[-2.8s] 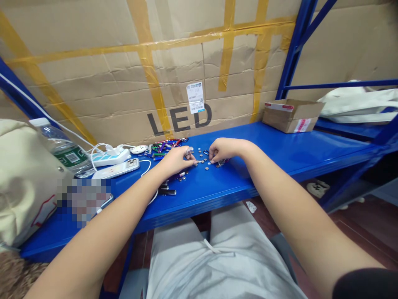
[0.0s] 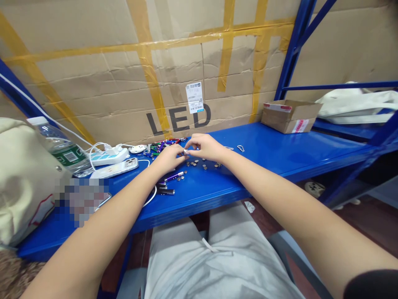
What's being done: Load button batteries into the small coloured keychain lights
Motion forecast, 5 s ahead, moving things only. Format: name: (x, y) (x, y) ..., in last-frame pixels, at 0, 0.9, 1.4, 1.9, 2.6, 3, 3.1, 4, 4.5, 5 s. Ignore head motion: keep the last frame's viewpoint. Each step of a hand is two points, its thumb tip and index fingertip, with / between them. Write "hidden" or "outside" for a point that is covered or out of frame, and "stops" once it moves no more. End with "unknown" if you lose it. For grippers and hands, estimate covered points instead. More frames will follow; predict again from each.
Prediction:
silver button battery: hidden hidden hidden (198, 161) (196, 160) (187, 151) (186, 151) hidden hidden hidden
silver button battery: hidden hidden hidden hidden hidden hidden hidden (204, 158) (186, 151) hidden
right hand: (187, 152)/(186, 150) (189, 152)/(188, 151) (191, 150)/(189, 149) (199, 161)/(198, 161) (201, 161)/(199, 164) (190, 151)/(190, 152) (188, 151)/(188, 152) (206, 159)/(204, 160) (189, 152)/(186, 152) (198, 140)/(194, 139)

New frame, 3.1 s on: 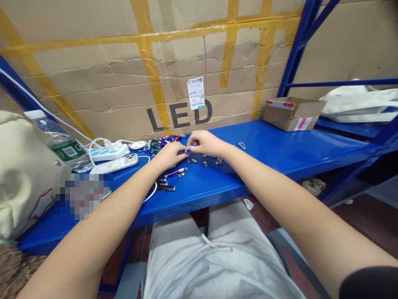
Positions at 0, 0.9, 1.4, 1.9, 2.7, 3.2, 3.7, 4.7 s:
silver keychain end cap: hidden hidden hidden hidden hidden (212, 149) (215, 147) (190, 139)
silver button battery: hidden (205, 155) (187, 148) hidden hidden hidden hidden hidden
left hand: (188, 154)/(188, 155) (186, 153)/(186, 154) (188, 154)/(187, 156) (187, 153)/(186, 154) (187, 153)/(186, 155) (187, 153)/(186, 155) (187, 153)/(186, 155) (193, 148)/(187, 156)
right hand: (189, 148)/(189, 148) (207, 156)/(205, 157) (190, 149)/(187, 148) (199, 136)/(195, 136) (201, 146)/(199, 146) (212, 152)/(218, 152) (213, 150)/(217, 150) (188, 138)/(194, 141)

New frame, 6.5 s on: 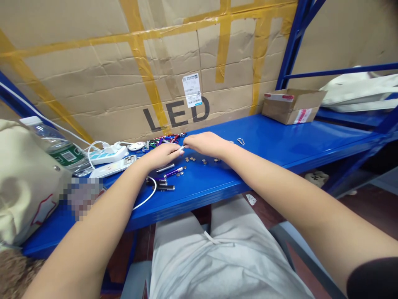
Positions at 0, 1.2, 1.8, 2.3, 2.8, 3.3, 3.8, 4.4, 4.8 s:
silver keychain light: (181, 149) (182, 145) (184, 147) (184, 148) (175, 142) (177, 143) (181, 143) (179, 145) (178, 145)
silver carabiner clip: (241, 141) (241, 141) (241, 141) (241, 141) (241, 141) (220, 132) (207, 143) (192, 154) (190, 154)
silver keychain end cap: (185, 146) (185, 143) (187, 145) (187, 145) (178, 140) (180, 140) (184, 140) (181, 142) (181, 142)
left hand: (185, 152)/(179, 158) (186, 148)/(178, 156) (187, 150)/(179, 158) (187, 151)/(180, 159) (179, 145)/(170, 152) (182, 145)/(176, 152) (189, 143)/(182, 152) (185, 147)/(179, 154) (183, 147)/(176, 153)

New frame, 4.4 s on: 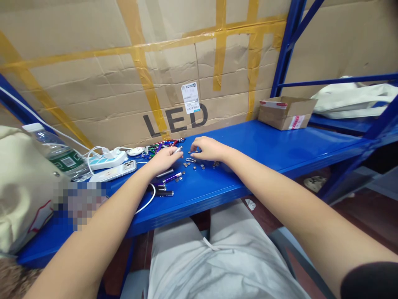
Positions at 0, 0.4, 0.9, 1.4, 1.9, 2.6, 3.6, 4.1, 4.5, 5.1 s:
silver keychain light: (178, 150) (177, 150) (176, 151) (175, 148) (176, 145) (180, 149) (167, 144) hidden hidden hidden
silver keychain light: (165, 173) (165, 173) (165, 173) (165, 173) (165, 173) (165, 173) (165, 173) (165, 173) (165, 166) (169, 155)
silver carabiner clip: (191, 159) (188, 159) (185, 156) (183, 154) (182, 152) (185, 144) (174, 143) hidden hidden hidden
silver keychain end cap: (180, 148) (180, 148) (179, 150) (178, 145) (179, 142) (182, 146) (170, 141) hidden hidden hidden
left hand: (184, 153)/(178, 159) (182, 153)/(175, 158) (183, 153)/(176, 159) (182, 149)/(177, 157) (185, 146)/(179, 155) (188, 148)/(181, 157) (171, 142)/(172, 143) (165, 155)/(164, 155) (167, 167)/(166, 167) (173, 161)/(174, 157)
right hand: (191, 155)/(191, 152) (193, 161)/(194, 161) (190, 155)/(189, 156) (185, 154)/(184, 150) (184, 154)/(186, 152) (186, 146)/(189, 149) (186, 142)/(188, 145) (190, 149)/(189, 149) (189, 166)/(187, 166) (182, 164)/(181, 164)

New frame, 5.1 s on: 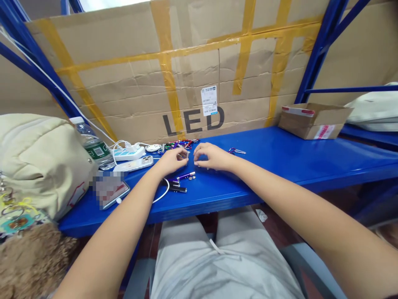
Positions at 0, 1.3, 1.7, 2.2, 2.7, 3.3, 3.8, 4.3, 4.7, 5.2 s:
silver keychain light: (184, 154) (189, 155) (190, 156) stops
silver button battery: hidden (198, 164) (200, 160) (194, 155) hidden hidden hidden hidden hidden hidden
silver button battery: hidden hidden hidden hidden (198, 166) (193, 155) (191, 153) hidden hidden hidden
left hand: (187, 160)/(188, 156) (190, 157)/(192, 154) (192, 161)/(192, 158) (193, 162)/(194, 160) (191, 161)/(192, 158) (192, 162)/(193, 160) stops
right hand: (196, 164)/(195, 163) (200, 166)/(198, 163) (201, 160)/(200, 161) (196, 156)/(194, 158) (199, 167)/(199, 165) (195, 155)/(193, 155) (194, 154)/(192, 156) (194, 156)/(193, 156) (192, 154)/(193, 157) (196, 151)/(196, 152)

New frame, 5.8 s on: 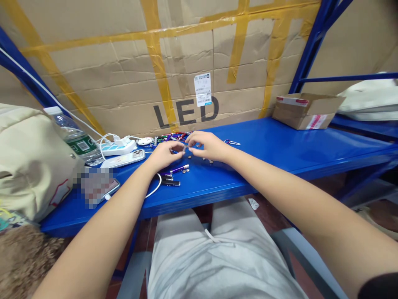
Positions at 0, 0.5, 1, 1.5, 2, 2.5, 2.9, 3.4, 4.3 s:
silver keychain light: (185, 149) (184, 153) (182, 152) (182, 151) (180, 144) (176, 146) (175, 147) (186, 150) (181, 148)
left hand: (185, 153)/(186, 149) (179, 153)/(184, 153) (178, 154)/(183, 152) (181, 154)/(185, 151) (177, 144)/(182, 141) (179, 146)/(183, 142) (179, 146)/(184, 143) (189, 155)/(189, 150) (186, 152)/(183, 149)
right hand: (191, 150)/(189, 150) (198, 154)/(195, 155) (198, 154)/(195, 155) (191, 152)/(188, 152) (192, 147)/(190, 146) (191, 148)/(181, 144) (191, 149)/(181, 144) (191, 143)/(189, 143) (191, 146)/(188, 146)

